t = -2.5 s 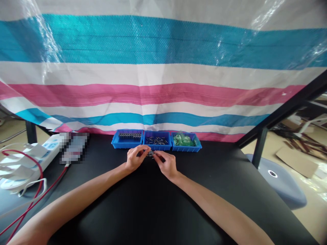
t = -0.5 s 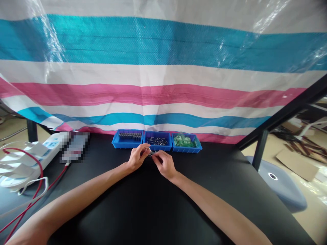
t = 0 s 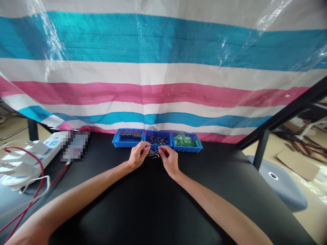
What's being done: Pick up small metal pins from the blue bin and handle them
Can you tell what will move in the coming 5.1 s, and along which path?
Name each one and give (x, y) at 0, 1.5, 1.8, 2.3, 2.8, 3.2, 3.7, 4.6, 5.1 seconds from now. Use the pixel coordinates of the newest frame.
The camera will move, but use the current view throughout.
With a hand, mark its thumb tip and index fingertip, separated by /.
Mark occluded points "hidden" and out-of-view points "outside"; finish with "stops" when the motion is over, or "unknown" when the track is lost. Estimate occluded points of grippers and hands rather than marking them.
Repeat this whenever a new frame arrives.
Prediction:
left hand: (148, 148)/(150, 145) (150, 149)/(152, 147) (154, 153)/(156, 151) (135, 143)/(136, 143) (137, 163)/(138, 166) (143, 163)/(144, 166) (148, 153)/(149, 155) (150, 149)/(153, 147) (146, 147)/(150, 145)

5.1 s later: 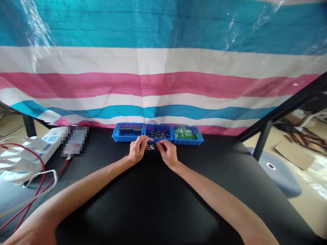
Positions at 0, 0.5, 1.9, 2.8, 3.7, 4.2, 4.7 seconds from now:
left hand: (146, 141)/(150, 140) (150, 143)/(153, 138) (150, 144)/(151, 141) (151, 144)/(151, 140) (152, 144)/(153, 141) (151, 145)/(153, 141) (149, 143)/(153, 137)

